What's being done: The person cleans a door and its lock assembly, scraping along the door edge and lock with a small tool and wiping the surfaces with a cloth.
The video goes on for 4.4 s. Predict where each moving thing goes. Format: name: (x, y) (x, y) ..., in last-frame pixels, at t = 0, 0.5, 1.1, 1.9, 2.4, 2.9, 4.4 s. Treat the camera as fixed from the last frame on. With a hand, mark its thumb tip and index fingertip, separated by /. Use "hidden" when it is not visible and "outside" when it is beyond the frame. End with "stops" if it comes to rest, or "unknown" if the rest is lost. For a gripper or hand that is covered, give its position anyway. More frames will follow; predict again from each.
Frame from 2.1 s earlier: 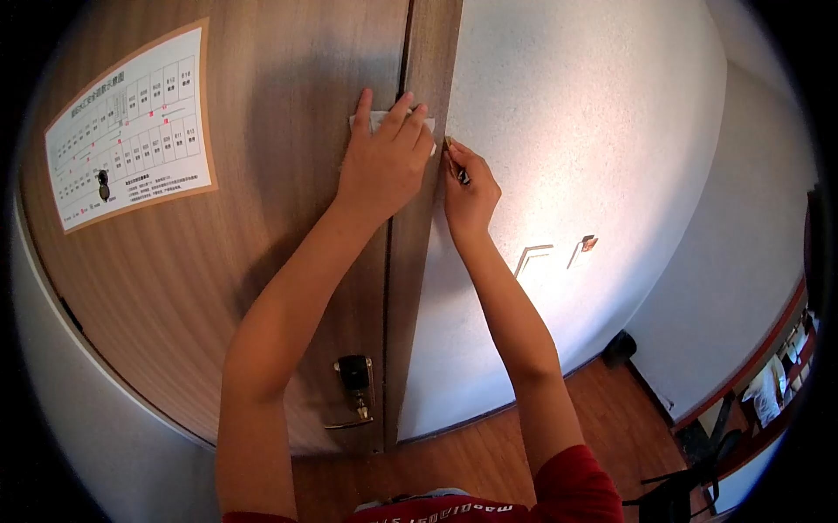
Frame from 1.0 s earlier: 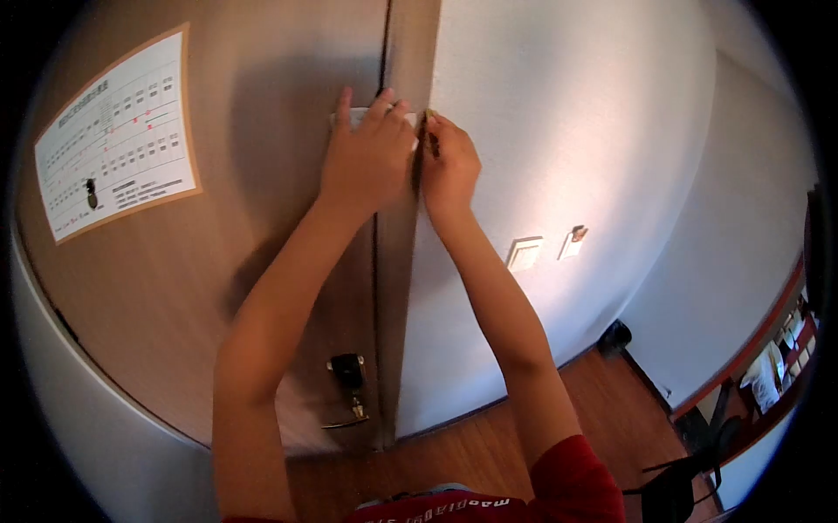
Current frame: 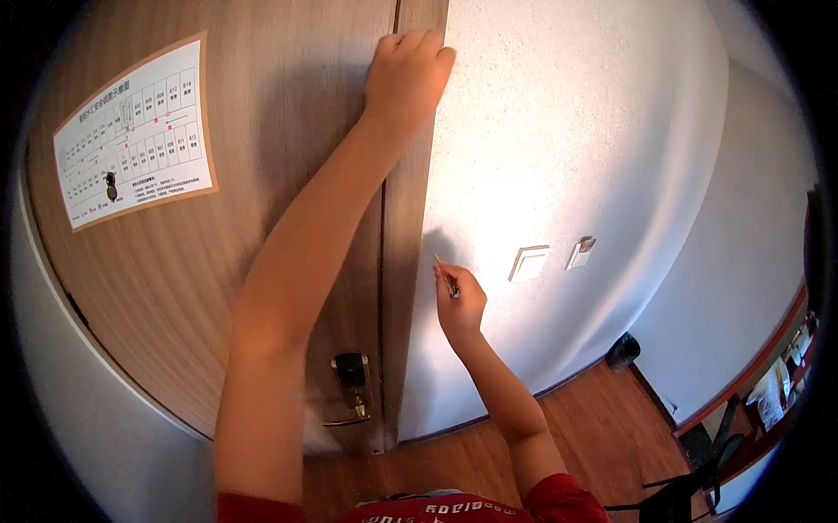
white cleaning cloth: (385, 155) (391, 174) (374, 101) stops
small brass scraping tool: (446, 276) (467, 289) (453, 136) (442, 136) (438, 136) stops
left hand: (438, 70)/(437, 66) (433, 194)/(433, 189) (405, 125)/(408, 116) stops
right hand: (439, 269)/(443, 266) (453, 275)/(458, 272) (448, 133)/(453, 127) (436, 135)/(441, 130) (436, 137)/(438, 124) stops

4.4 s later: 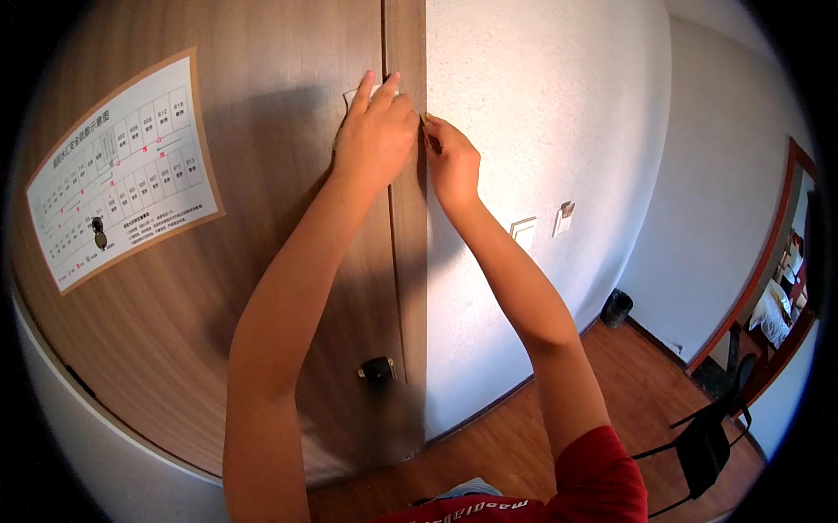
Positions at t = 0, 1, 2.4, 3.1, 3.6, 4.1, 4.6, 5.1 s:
white cleaning cloth: (372, 98) (374, 98) (455, 355) (478, 433) (495, 433) (481, 309) (375, 93) (373, 94)
small brass scraping tool: (431, 135) (430, 127) (490, 397) (503, 422) (516, 423) (502, 328) (449, 103) (433, 90)
left hand: (403, 127)/(405, 113) (403, 127)/(407, 112) (450, 362)/(458, 355) (485, 425)/(484, 424) (500, 428)/(500, 424) (472, 307)/(486, 299) (411, 107)/(421, 87) (411, 111)/(417, 89)
right hand: (431, 137)/(431, 124) (434, 130)/(431, 115) (486, 393)/(487, 392) (491, 424)/(491, 423) (509, 424)/(508, 422) (490, 328)/(488, 313) (458, 125)/(458, 101) (437, 111)/(439, 90)

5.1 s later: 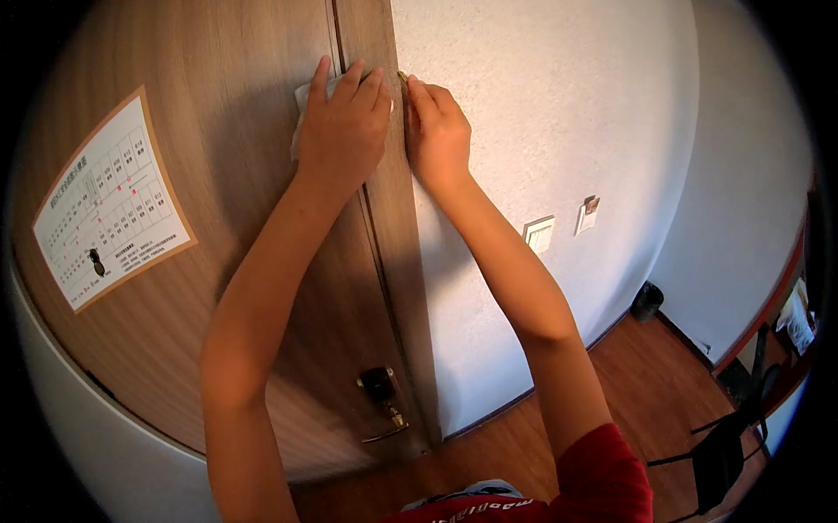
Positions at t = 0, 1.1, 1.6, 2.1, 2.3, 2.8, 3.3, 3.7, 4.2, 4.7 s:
white cleaning cloth: (329, 97) hidden (329, 96) (329, 95) (328, 96) (328, 95) (329, 95) (330, 94) (330, 95) (303, 93)
small brass scraping tool: (406, 81) (406, 81) (404, 81) (405, 82) (404, 82) (404, 78) (399, 77) (395, 82) (394, 66) (393, 45)
right hand: (414, 105)/(412, 80) (416, 99)/(413, 81) (414, 101)/(412, 83) (417, 103)/(412, 84) (418, 104)/(413, 85) (418, 101)/(413, 81) (415, 102)/(408, 75) (408, 112)/(404, 81) (402, 94)/(401, 64) (402, 74)/(401, 44)

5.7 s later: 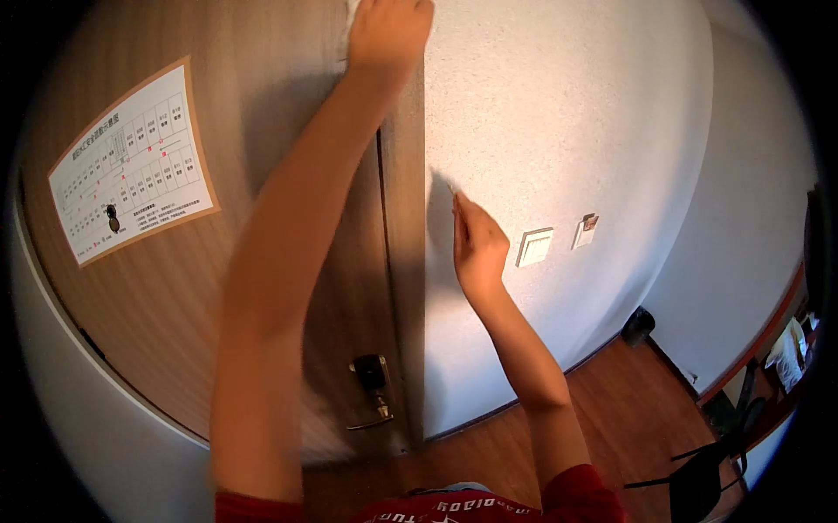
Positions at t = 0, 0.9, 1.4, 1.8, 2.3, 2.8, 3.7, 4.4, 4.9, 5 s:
white cleaning cloth: (354, 20) (425, 348) (389, 421) (375, 422) (332, 339) (327, 322) (333, 271) (392, 289) (284, 268) (283, 268)
small brass scraping tool: (456, 195) (458, 357) (415, 420) (400, 425) (419, 310) (415, 226) (435, 293) (448, 324) (353, 250) (353, 246)
left hand: (402, 25)/(403, 17) (420, 354)/(425, 344) (393, 422)/(392, 411) (375, 420)/(377, 413) (334, 346)/(336, 335) (337, 329)/(338, 316) (343, 285)/(343, 275) (421, 320)/(422, 317) (307, 281)/(306, 274) (305, 283)/(305, 276)
right hand: (461, 210)/(463, 195) (459, 359)/(459, 353) (407, 420)/(407, 414) (391, 424)/(392, 420) (411, 306)/(415, 303) (414, 234)/(415, 230) (429, 290)/(436, 292) (439, 321)/(444, 320) (353, 267)/(354, 260) (351, 263)/(353, 256)

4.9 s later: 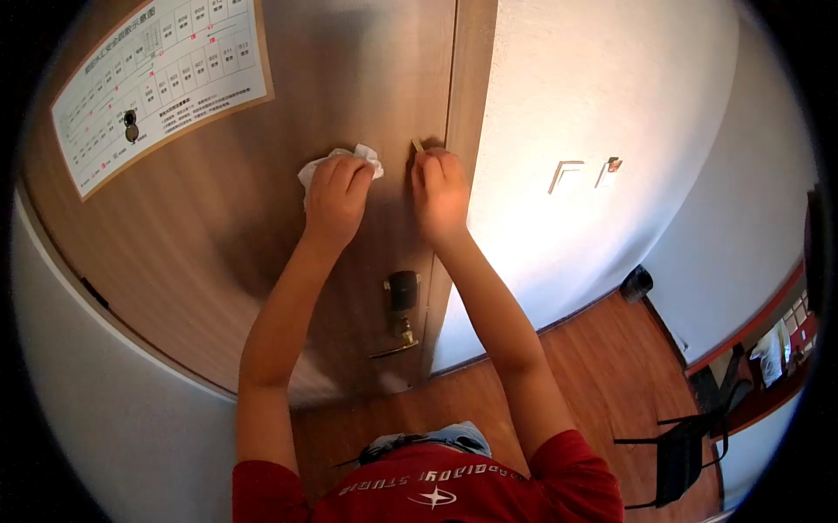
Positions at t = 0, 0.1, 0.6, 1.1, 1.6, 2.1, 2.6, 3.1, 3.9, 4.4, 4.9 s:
white cleaning cloth: (343, 163) (341, 165) (371, 91) (424, 237) (421, 330) (456, 388) (455, 398) (413, 277) (415, 294) (418, 294) (425, 320)
small brass scraping tool: (419, 149) (420, 144) (450, 207) (474, 261) (477, 333) (481, 382) (494, 397) (464, 380) (440, 374) (445, 368) (460, 317)
left hand: (367, 179)/(370, 170) (365, 181)/(367, 173) (405, 107)/(411, 93) (451, 258)/(453, 255) (433, 333)/(440, 324) (461, 384)/(457, 371) (463, 391)/(462, 386) (441, 285)/(443, 279) (436, 303)/(437, 298) (438, 304)/(438, 298) (441, 334)/(441, 328)
right hand: (417, 166)/(420, 158) (416, 162)/(420, 154) (441, 204)/(449, 204) (467, 255)/(473, 258) (474, 330)/(478, 329) (471, 382)/(472, 381) (492, 394)/(492, 394) (462, 377)/(463, 378) (439, 372)/(440, 372) (445, 367)/(446, 368) (458, 323)/(459, 316)

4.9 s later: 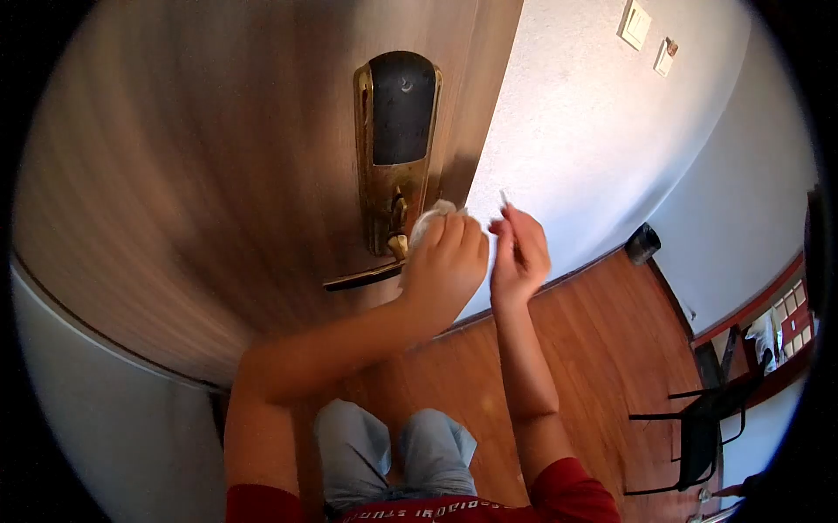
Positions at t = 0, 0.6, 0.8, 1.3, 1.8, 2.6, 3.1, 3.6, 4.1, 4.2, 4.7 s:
white cleaning cloth: (432, 220) (418, 224) (416, 224) (417, 227) (420, 233) (441, 177) (447, 151) (434, 174) (447, 187) (444, 191) (438, 209)
small brass scraping tool: (507, 208) (464, 206) (463, 201) (446, 183) (445, 193) (516, 196) (526, 178) (517, 204) (479, 215) (465, 211) (472, 203)
left hand: (466, 247)/(467, 236) (435, 256)/(443, 235) (431, 252)/(439, 233) (413, 250)/(432, 229) (412, 257)/(428, 232) (448, 194)/(446, 170) (460, 170)/(454, 143) (463, 182)/(452, 156) (461, 198)/(461, 175) (457, 203)/(457, 181) (451, 221)/(449, 205)
right hand: (500, 222)/(506, 206) (460, 212)/(460, 198) (459, 211)/(462, 192) (440, 185)/(440, 183) (437, 187)/(436, 191) (508, 194)/(505, 198) (518, 176)/(515, 177) (517, 199)/(511, 197) (478, 205)/(474, 201) (465, 210)/(460, 205) (466, 209)/(466, 197)

